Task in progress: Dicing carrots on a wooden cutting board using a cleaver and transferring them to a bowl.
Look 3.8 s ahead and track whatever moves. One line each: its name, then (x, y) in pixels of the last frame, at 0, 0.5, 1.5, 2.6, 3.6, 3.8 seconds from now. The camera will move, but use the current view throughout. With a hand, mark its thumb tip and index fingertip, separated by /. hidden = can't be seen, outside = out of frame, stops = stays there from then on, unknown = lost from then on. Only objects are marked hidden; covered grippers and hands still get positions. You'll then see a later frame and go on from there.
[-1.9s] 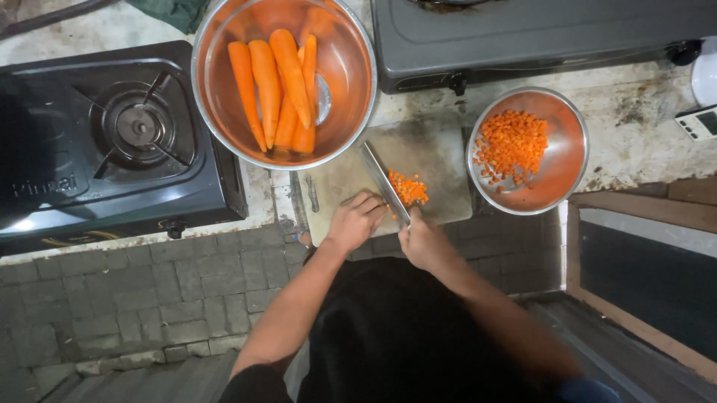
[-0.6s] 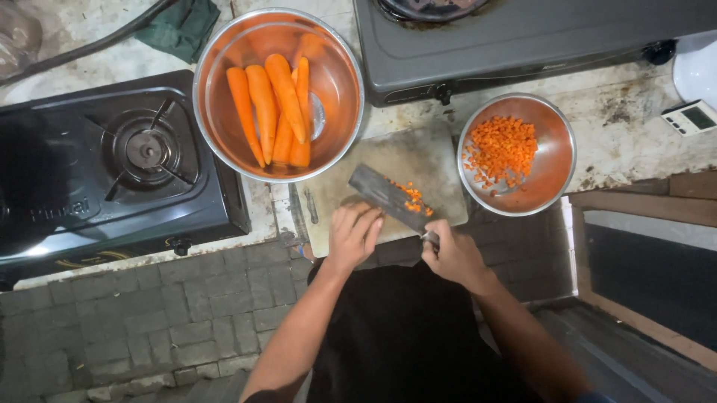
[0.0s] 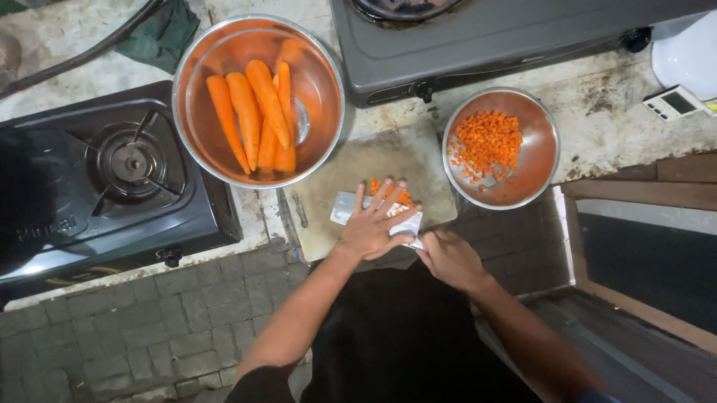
steel cleaver: (381, 219) (449, 237) (405, 200) (490, 185) (488, 188) (359, 180)
small pile of diced carrot: (393, 196) (392, 199) (397, 194) (495, 146) hidden hidden
left hand: (415, 240)/(420, 208) (391, 216)/(389, 179) (411, 195)/(388, 169) (515, 137)/(505, 115) (582, 29)/(602, 27) outside
right hand: (421, 251)/(431, 251) (488, 281)/(491, 268) (417, 245)/(409, 230) (479, 238)/(474, 220) (470, 245)/(488, 233) (441, 239)/(457, 225)

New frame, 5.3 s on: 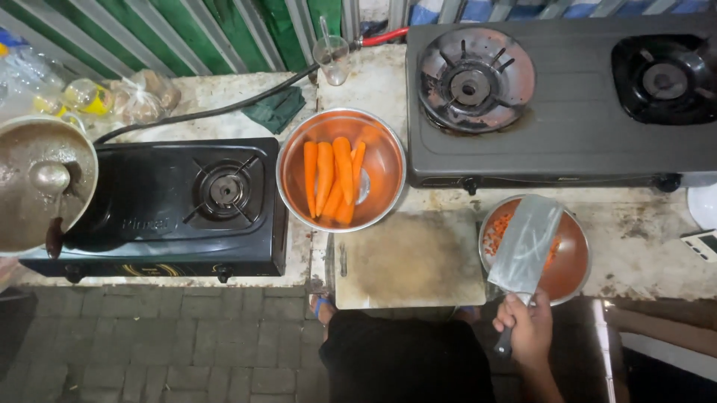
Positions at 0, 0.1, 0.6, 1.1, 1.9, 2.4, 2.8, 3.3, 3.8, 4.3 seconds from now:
steel cleaver: (524, 246) (520, 239) (509, 247) (518, 244) (528, 253) (460, 257) (449, 265) (434, 269) (429, 266) (424, 268)
peeled carrot: (310, 176) (310, 176) (310, 176) (310, 176) (383, 229) (407, 265) (419, 271) stops
left hand: outside outside (319, 395)/outside (297, 281)/(294, 287) (369, 231)/(380, 216) (409, 266)/(417, 263) (418, 279)/(421, 276) (424, 281)/(423, 272) (425, 276)/(424, 267) (425, 273)/(424, 265)
right hand: (508, 295)/(518, 294) (508, 291)/(519, 294) (497, 302)/(501, 298) (504, 294)/(513, 298) (512, 310)/(516, 309) (473, 306)/(476, 298) (461, 305)/(467, 297) (453, 309)/(454, 302) (451, 305)/(452, 301) (447, 310)/(450, 305)

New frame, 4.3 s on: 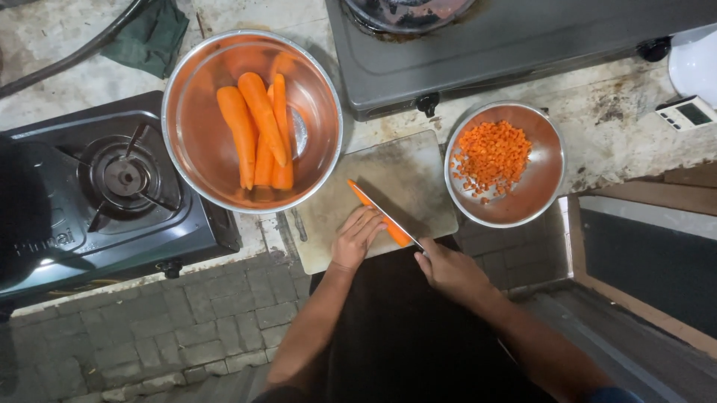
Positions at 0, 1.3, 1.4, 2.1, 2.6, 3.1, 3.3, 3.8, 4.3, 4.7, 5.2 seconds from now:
steel cleaver: (387, 215) (382, 210) (380, 209) (438, 202) (420, 210) (408, 220) (408, 218) (399, 210) (424, 207) (440, 203) (415, 215)
peeled carrot: (382, 215) (376, 204) (376, 203) (384, 211) (395, 202) (393, 200) (393, 198) (393, 189) (399, 191) (399, 191) (387, 206)
tapered carrot tip: hidden hidden hidden hidden hidden hidden hidden (383, 207) (310, 183) (263, 163) (263, 163)
left hand: (389, 223)/(386, 215) (383, 213)/(381, 207) (384, 214)/(381, 208) (384, 223)/(390, 213) (392, 215)/(390, 202) (388, 215)/(389, 204) (388, 215)/(388, 204) (384, 211)/(385, 200) (319, 189)/(307, 178) (358, 173)/(355, 175) (383, 213)/(381, 197)
right hand: (419, 257)/(421, 249) (406, 244)/(420, 241) (406, 244)/(419, 242) (451, 242)/(460, 246) (438, 253)/(446, 260) (436, 260)/(446, 264) (436, 256)/(444, 261) (420, 243)/(433, 245) (443, 249)/(451, 251) (451, 246)/(453, 247) (441, 250)/(442, 250)

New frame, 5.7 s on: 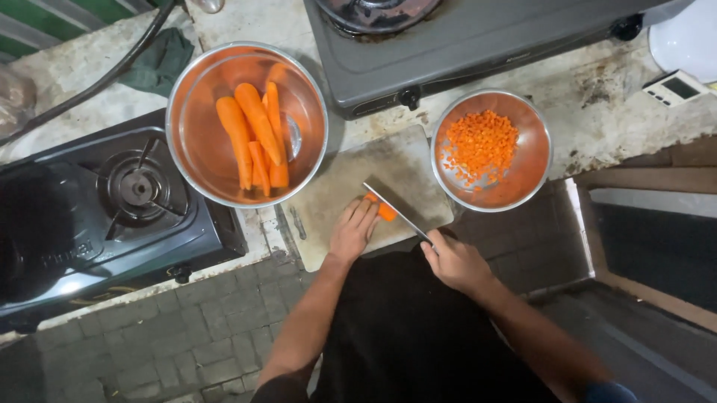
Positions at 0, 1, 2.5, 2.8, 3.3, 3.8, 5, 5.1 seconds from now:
steel cleaver: (395, 212) (377, 199) (383, 200) (383, 211) (381, 210) (374, 197) (384, 213) (383, 214)
right hand: (424, 247)/(429, 240) (408, 234)/(415, 228) (418, 233)/(424, 233) (420, 243)/(427, 244) (416, 242)/(422, 244) (406, 230)/(411, 227) (417, 243)/(427, 248) (415, 242)/(425, 249)

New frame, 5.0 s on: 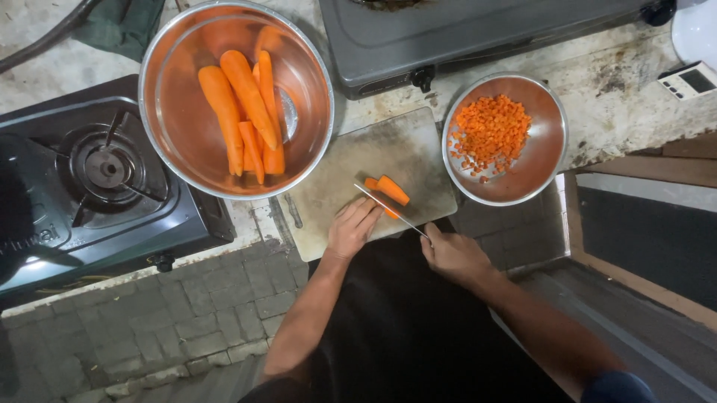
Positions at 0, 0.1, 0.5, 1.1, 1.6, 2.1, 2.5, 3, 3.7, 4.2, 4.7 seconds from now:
steel cleaver: (388, 207) (386, 208) (381, 204) (379, 195) (388, 209) (383, 205) (379, 204) (379, 188) (389, 204) (383, 200) (381, 194)
peeled carrot: (384, 204) (384, 203) (382, 200) (383, 206) (383, 205) (383, 197) (381, 199) (384, 205) (383, 202) (383, 198) (405, 174)
right hand: (422, 241)/(431, 244) (421, 239)/(430, 245) (417, 234)/(422, 239) (413, 223)/(417, 217) (423, 240)/(431, 243) (422, 239)/(424, 236) (413, 235)/(422, 236) (410, 222)/(413, 214) (425, 235)/(429, 231) (419, 232)/(426, 232) (415, 227)/(420, 224)

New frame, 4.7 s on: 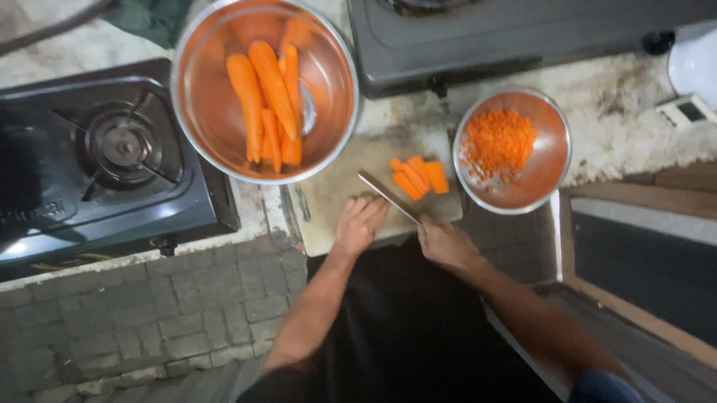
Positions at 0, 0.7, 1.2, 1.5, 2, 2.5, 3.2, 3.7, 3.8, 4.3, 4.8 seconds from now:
steel cleaver: (389, 196) (468, 189) (461, 192) (411, 200) (402, 200) (402, 203) (392, 193) (385, 183) (390, 184) (460, 197) (490, 192)
thin carrot slice: (406, 186) (413, 193) (399, 199) (392, 206) (396, 206) (397, 204) (396, 202) (397, 204) (395, 204) (377, 169) (384, 157)
left hand: (386, 209)/(389, 206) (413, 174)/(417, 168) (395, 198)/(396, 196) (386, 206)/(390, 202) (391, 205)/(393, 198) (387, 205)/(392, 197) (386, 202)/(392, 196) (387, 203)/(390, 197) (388, 204)/(390, 197) (376, 174)/(373, 167) (388, 171)/(379, 164)
right hand: (421, 230)/(425, 228) (473, 232)/(478, 235) (468, 232)/(469, 235) (435, 238)/(441, 240) (426, 242)/(432, 242) (428, 244)/(429, 241) (419, 233)/(421, 233) (410, 223)/(412, 215) (416, 226)/(419, 216) (464, 237)/(464, 239) (509, 227)/(511, 233)

